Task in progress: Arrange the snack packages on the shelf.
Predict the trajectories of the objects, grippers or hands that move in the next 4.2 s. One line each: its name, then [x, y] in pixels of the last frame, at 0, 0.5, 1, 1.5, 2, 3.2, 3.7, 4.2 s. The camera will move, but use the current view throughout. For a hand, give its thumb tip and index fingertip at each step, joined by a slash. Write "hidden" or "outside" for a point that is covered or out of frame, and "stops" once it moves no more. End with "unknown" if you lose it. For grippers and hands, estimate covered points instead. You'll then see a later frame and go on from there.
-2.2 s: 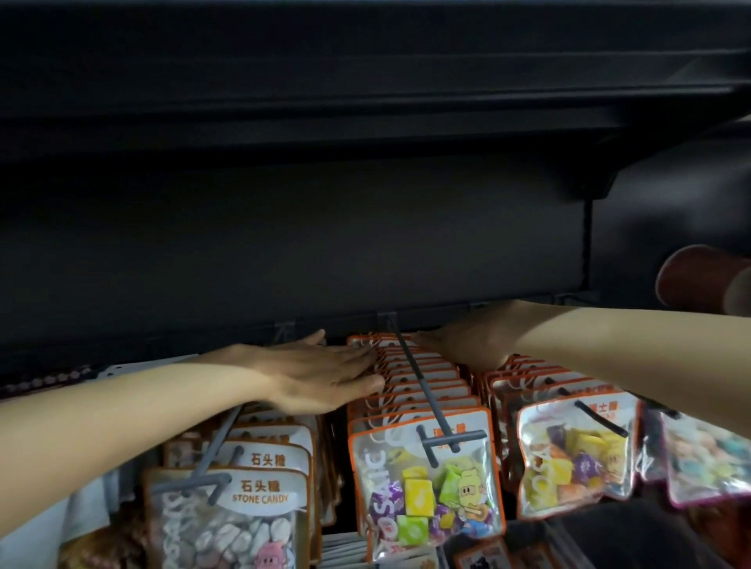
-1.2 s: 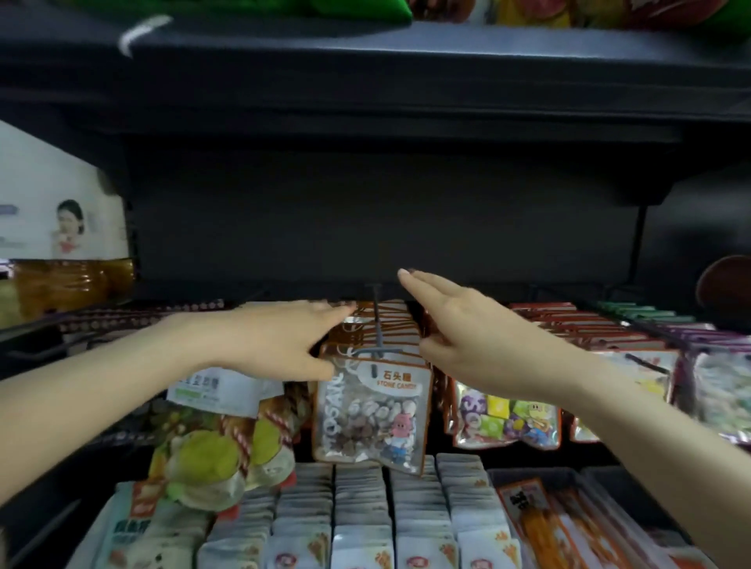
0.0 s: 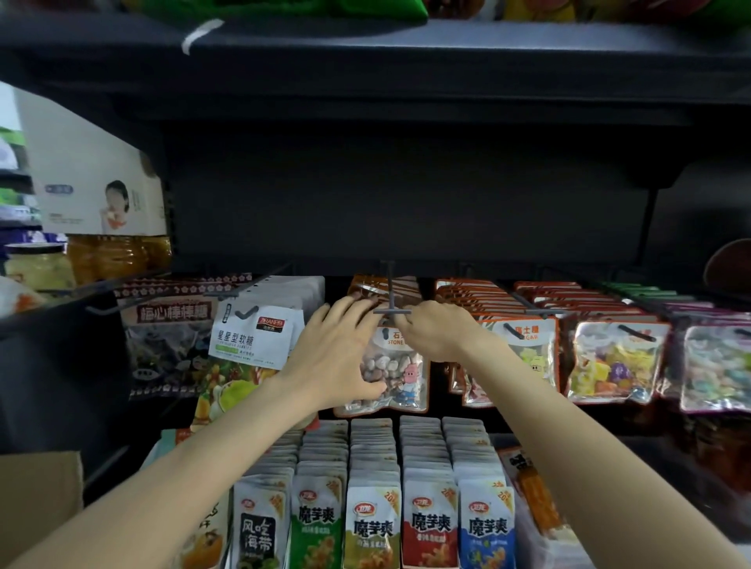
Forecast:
left hand: [393, 374]/[385, 300] [400, 382]/[346, 280] [384, 374]/[345, 285] [373, 317]/[356, 262] [376, 292]/[387, 294] unknown
right hand: [403, 310]/[405, 317] [395, 354]/[427, 293] [389, 371]/[430, 302] [415, 346]/[431, 283] [408, 296]/[408, 296] unknown

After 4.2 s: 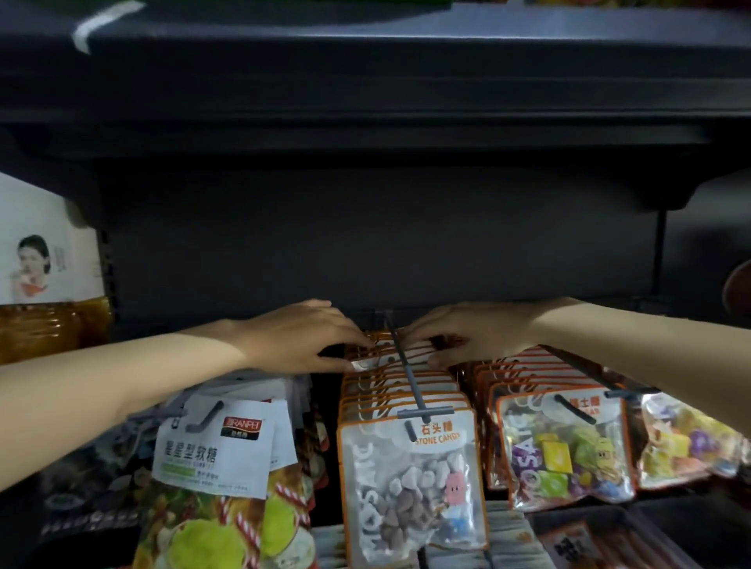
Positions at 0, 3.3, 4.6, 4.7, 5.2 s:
orange-edged stone candy packets: [412, 483] [400, 478] [394, 461] [396, 458] [399, 472]
left hand: [364, 365]/[381, 341] [397, 452]/[387, 365] [398, 486]/[351, 352] [399, 486]/[350, 351] [375, 396]/[352, 340]
right hand: [426, 358]/[402, 350] [454, 435]/[431, 378] [411, 497]/[416, 371] [414, 493]/[415, 363] [417, 519]/[478, 399]

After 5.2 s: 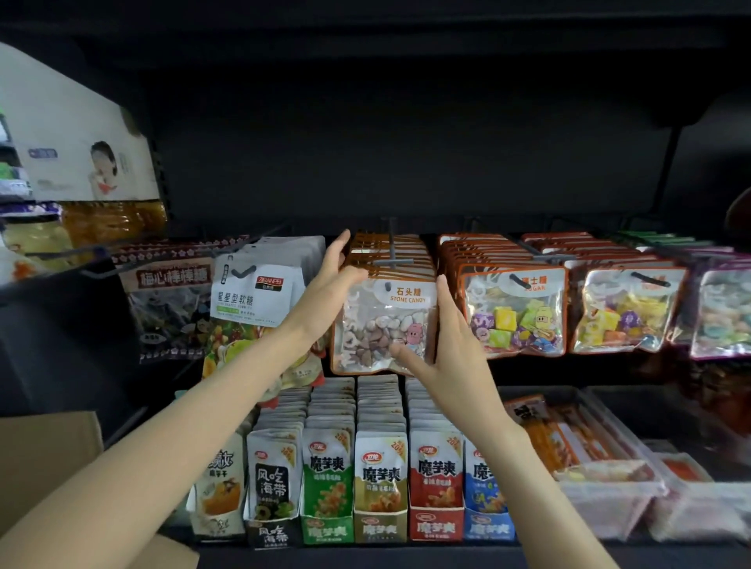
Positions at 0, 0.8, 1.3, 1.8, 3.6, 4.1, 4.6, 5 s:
white star gummy pouches: [250, 326] [250, 326] [250, 326] [254, 327] [273, 342] stops
left hand: [365, 265]/[352, 226] [370, 269]/[361, 224] [184, 313]/[168, 268] [242, 318]/[230, 277] [237, 247]/[259, 223] [259, 244]/[273, 237] [241, 232]/[268, 230] [242, 241]/[272, 245]
right hand: [387, 341]/[441, 267] [398, 338]/[450, 263] [271, 337]/[287, 273] [248, 339]/[287, 279] [300, 255]/[309, 248] unknown

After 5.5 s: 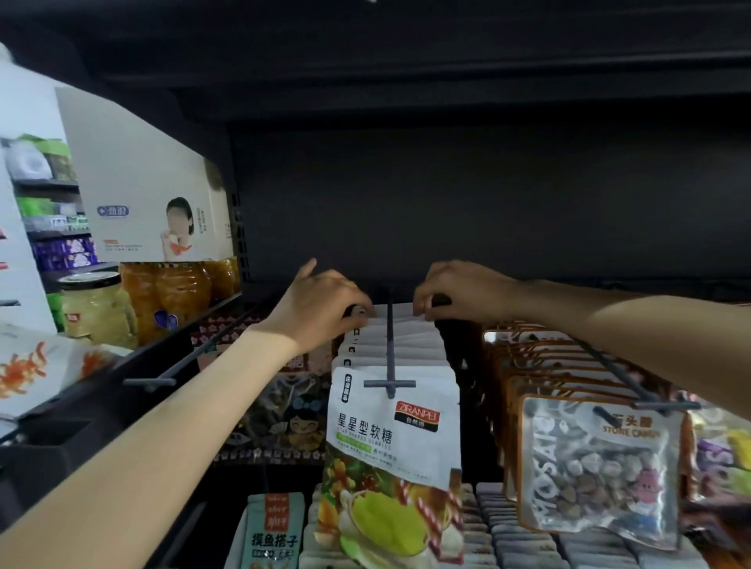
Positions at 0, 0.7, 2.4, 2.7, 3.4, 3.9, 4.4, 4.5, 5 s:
pink and brown lollipop bags: [282, 411] [282, 411] [282, 411] [282, 411] [282, 411] [282, 411] [282, 411] [282, 411] [266, 398]
left hand: [369, 316]/[376, 308] [365, 312]/[373, 315] [357, 331]/[373, 313] [375, 357]/[375, 329] [387, 444]/[315, 349] [380, 458]/[316, 358] [120, 407]/[134, 402] [146, 355]/[161, 358] [238, 325]/[254, 310]
right hand: [421, 314]/[412, 311] [423, 309]/[421, 316] [410, 317]/[398, 312] [412, 361]/[394, 338] [400, 457]/[455, 340] [389, 475]/[443, 384] [279, 367]/[239, 368] [276, 338]/[241, 344] [298, 331]/[287, 314]

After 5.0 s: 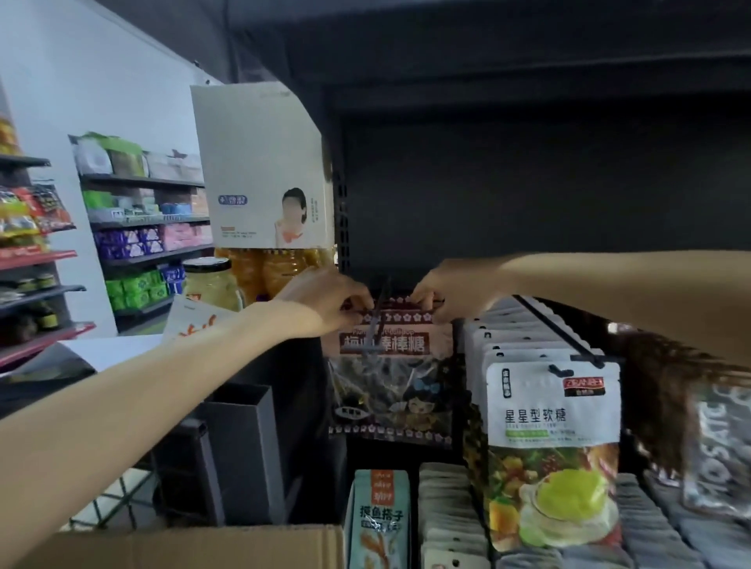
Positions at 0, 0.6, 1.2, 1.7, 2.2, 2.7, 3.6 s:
pink and brown lollipop bags: [390, 378] [390, 399] [395, 397] [383, 382] [386, 397] [382, 397] [375, 392]
left hand: [365, 308]/[374, 294] [358, 292]/[371, 287] [357, 308]/[363, 306] [369, 305]/[373, 297] [368, 304]/[371, 301] [377, 299]/[378, 299] [367, 324]/[374, 320]
right hand: [428, 315]/[407, 299] [415, 312]/[395, 308] [412, 315]/[388, 314] [408, 306]/[394, 299] [414, 304]/[399, 300] [413, 300]/[404, 298] [417, 330]/[427, 333]

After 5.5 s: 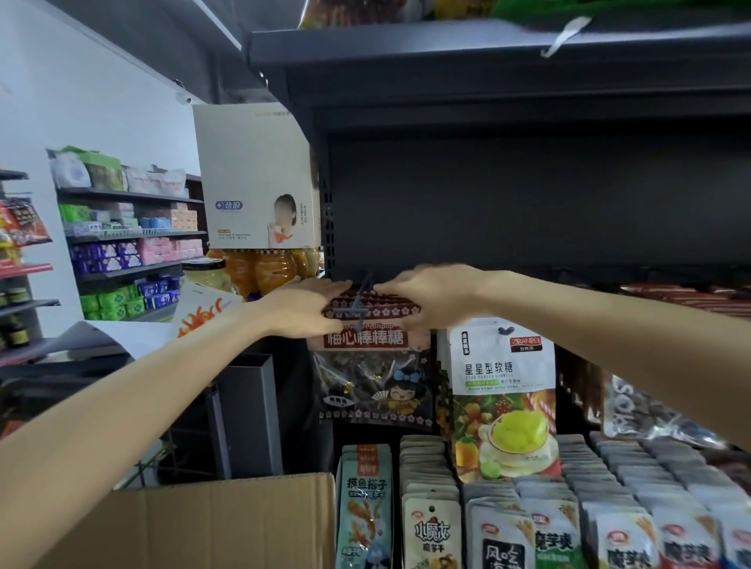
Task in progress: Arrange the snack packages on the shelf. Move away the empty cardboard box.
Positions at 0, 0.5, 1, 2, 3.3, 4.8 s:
empty cardboard box: [199, 534] [199, 534] [199, 534] outside hidden hidden
left hand: [349, 317]/[352, 274] [284, 272]/[288, 260] outside unknown
right hand: [395, 318]/[371, 277] [426, 326]/[417, 304] outside unknown

